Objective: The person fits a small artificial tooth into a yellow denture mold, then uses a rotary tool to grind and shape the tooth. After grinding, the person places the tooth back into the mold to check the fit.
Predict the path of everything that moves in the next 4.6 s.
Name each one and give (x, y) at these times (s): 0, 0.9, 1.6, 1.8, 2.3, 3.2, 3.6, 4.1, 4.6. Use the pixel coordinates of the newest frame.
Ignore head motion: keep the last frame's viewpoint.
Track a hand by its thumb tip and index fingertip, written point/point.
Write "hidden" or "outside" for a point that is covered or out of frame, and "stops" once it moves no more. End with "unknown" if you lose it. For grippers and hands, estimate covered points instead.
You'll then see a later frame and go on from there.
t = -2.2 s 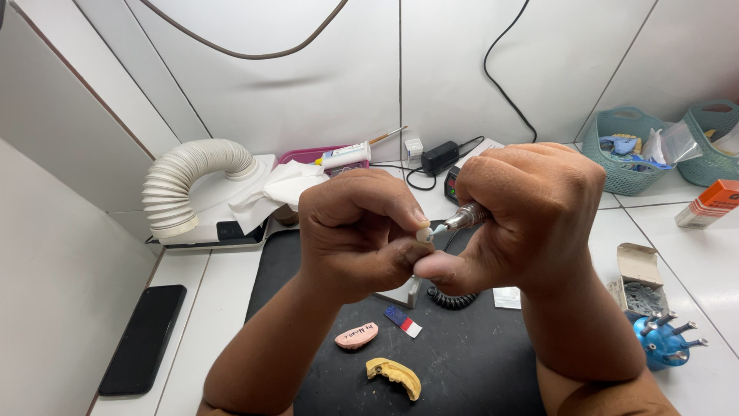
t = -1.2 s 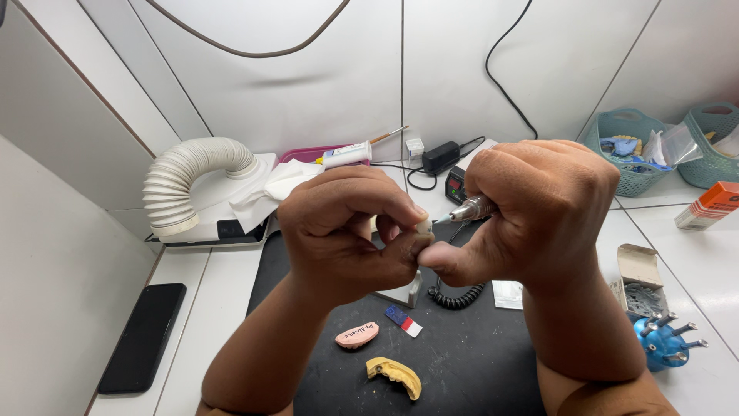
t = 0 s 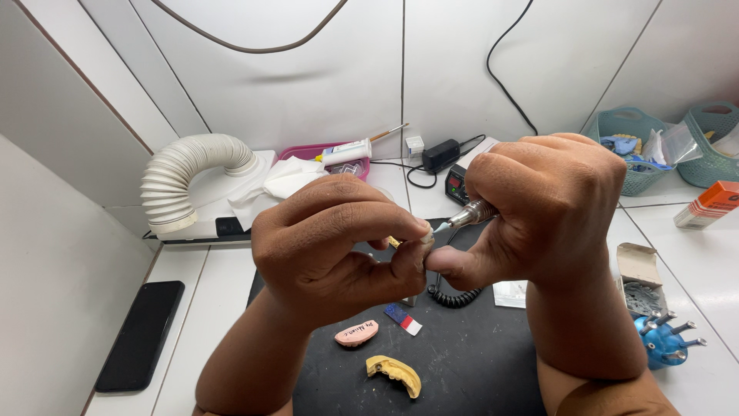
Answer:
small white artificial tooth: (427, 237) (425, 235) (423, 234) (424, 234) (421, 233) (427, 231) (427, 221) stops
right hand: (418, 262)/(498, 204) (415, 259)/(500, 207) (412, 258)/(495, 204) (412, 258)/(493, 202) (412, 257)/(497, 206) (419, 261)/(496, 203) (419, 246)/(494, 202) (416, 252)/(498, 201) (418, 254)/(500, 203)

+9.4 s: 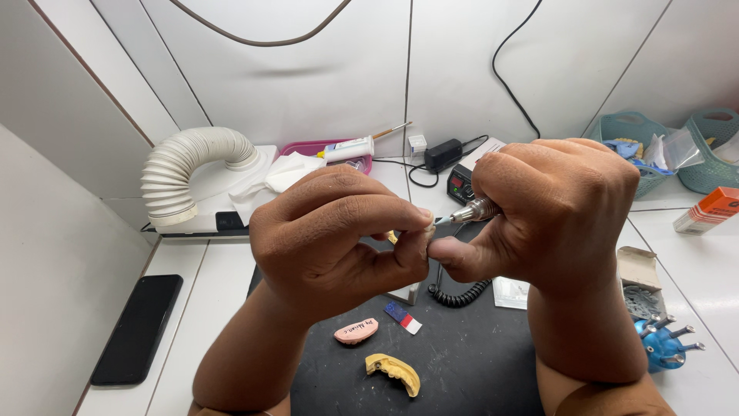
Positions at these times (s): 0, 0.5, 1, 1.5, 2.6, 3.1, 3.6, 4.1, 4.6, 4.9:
small white artificial tooth: (431, 228) (430, 225) (429, 222) (428, 222) (429, 223) (428, 223) (425, 222) (424, 223) (299, 214) (334, 275)
black and silver rotary handpiece: (488, 208) (488, 205) (487, 204) (487, 206) (486, 203) (485, 201) (482, 204) (482, 205) (546, 240) (435, 191)
left hand: (436, 222)/(418, 213) (426, 214)/(415, 209) (426, 212)/(414, 204) (430, 211)/(417, 203) (434, 215)/(417, 208) (432, 213)/(416, 209) (424, 210)/(414, 210) (425, 208)/(414, 210) (303, 208)/(284, 206) (336, 280)/(332, 277)
right hand: (423, 250)/(509, 210) (421, 249)/(511, 211) (420, 249)/(510, 208) (419, 248)/(510, 210) (423, 250)/(510, 210) (421, 249)/(512, 205) (417, 246)/(518, 212) (415, 246)/(517, 212) (496, 241)/(540, 224) (465, 194)/(460, 186)

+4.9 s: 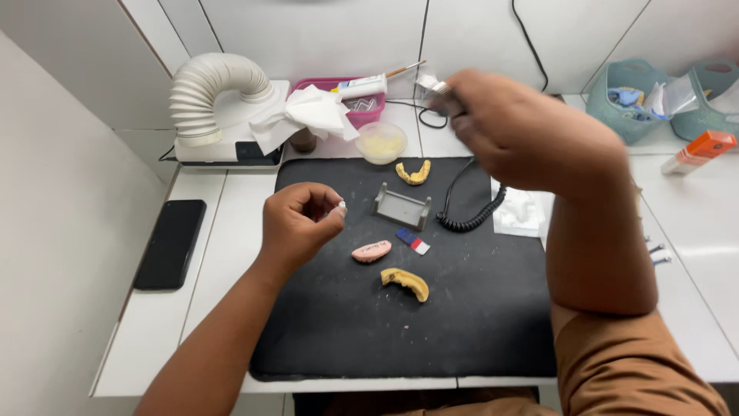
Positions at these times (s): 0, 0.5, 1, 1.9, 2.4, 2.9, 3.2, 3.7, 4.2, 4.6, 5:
small white artificial tooth: (342, 205) (340, 215) (341, 232) (355, 234) (366, 249) (374, 255) (378, 252) (377, 255) (376, 259) stops
black and silver rotary handpiece: (445, 97) (388, 205) stops
left hand: (344, 209)/(340, 206) (343, 219)/(341, 216) (342, 235)/(340, 231) (355, 235)/(353, 231) (363, 250)/(368, 245) (373, 261)/(367, 252) (376, 258)/(372, 249) (375, 262)/(369, 252) (377, 268)/(367, 259) stops
right hand: (466, 118)/(462, 112) (382, 210)/(390, 176) (452, 127)/(463, 104) (448, 130)/(458, 110) (384, 259)/(380, 225) (388, 264)/(381, 250) (386, 263)/(380, 251) (388, 265)/(380, 252) (389, 267)/(378, 254) stops

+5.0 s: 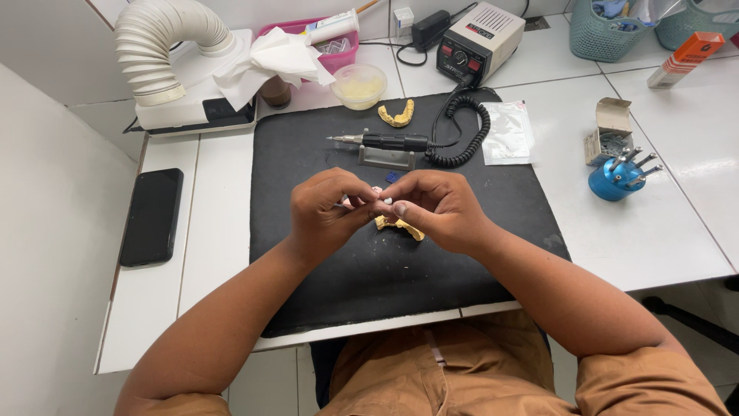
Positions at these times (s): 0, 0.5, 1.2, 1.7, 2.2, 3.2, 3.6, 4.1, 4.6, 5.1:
small white artificial tooth: (388, 201) (386, 199) (393, 201) (389, 202) (389, 211) (425, 163) (416, 178) (429, 178) (433, 161) (429, 176)
yellow half-arch denture mold: (402, 226) (402, 226) (402, 226) (402, 226) (402, 226) (402, 226) (402, 226) (411, 230) (403, 236) (379, 184)
left hand: (387, 206)/(373, 196) (384, 202)/(372, 193) (396, 213)/(390, 196) (391, 210)/(381, 201) (393, 220)/(384, 209) (363, 218)/(380, 187) (383, 233)/(389, 216) (400, 242)/(411, 221) (396, 252)/(394, 227) (378, 188)/(381, 144)
right hand: (398, 206)/(385, 198) (394, 201)/(384, 197) (400, 206)/(397, 202) (399, 211)/(395, 201) (397, 217)/(393, 207) (422, 168)/(429, 159) (417, 183)/(423, 174) (437, 179)/(431, 177) (444, 158)/(439, 162) (437, 178)/(440, 166)

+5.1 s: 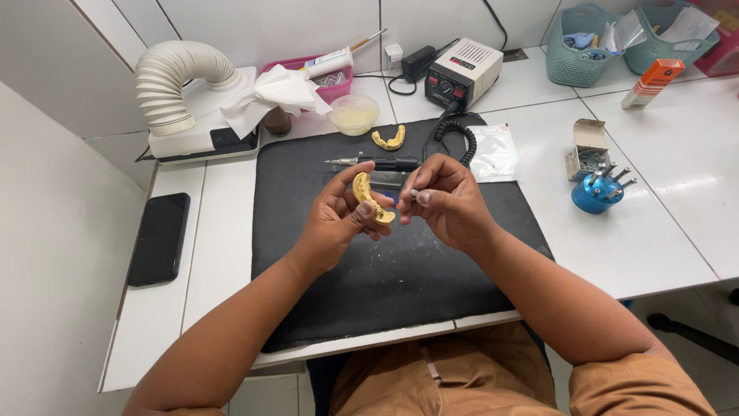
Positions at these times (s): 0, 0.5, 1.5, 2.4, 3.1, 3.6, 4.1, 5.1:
small white artificial tooth: (415, 193) (402, 205) (398, 209) (397, 211) (395, 208) (387, 204) (382, 205) (381, 203)
yellow half-arch denture mold: (369, 201) (360, 197) (355, 200) (354, 202) (352, 199) stops
right hand: (422, 195)/(424, 184) (405, 211)/(409, 195) (395, 222)/(397, 207) (393, 224)/(401, 205) (400, 212)/(399, 204) (394, 212)/(393, 203) (391, 216)/(389, 207) (390, 204)/(384, 201)

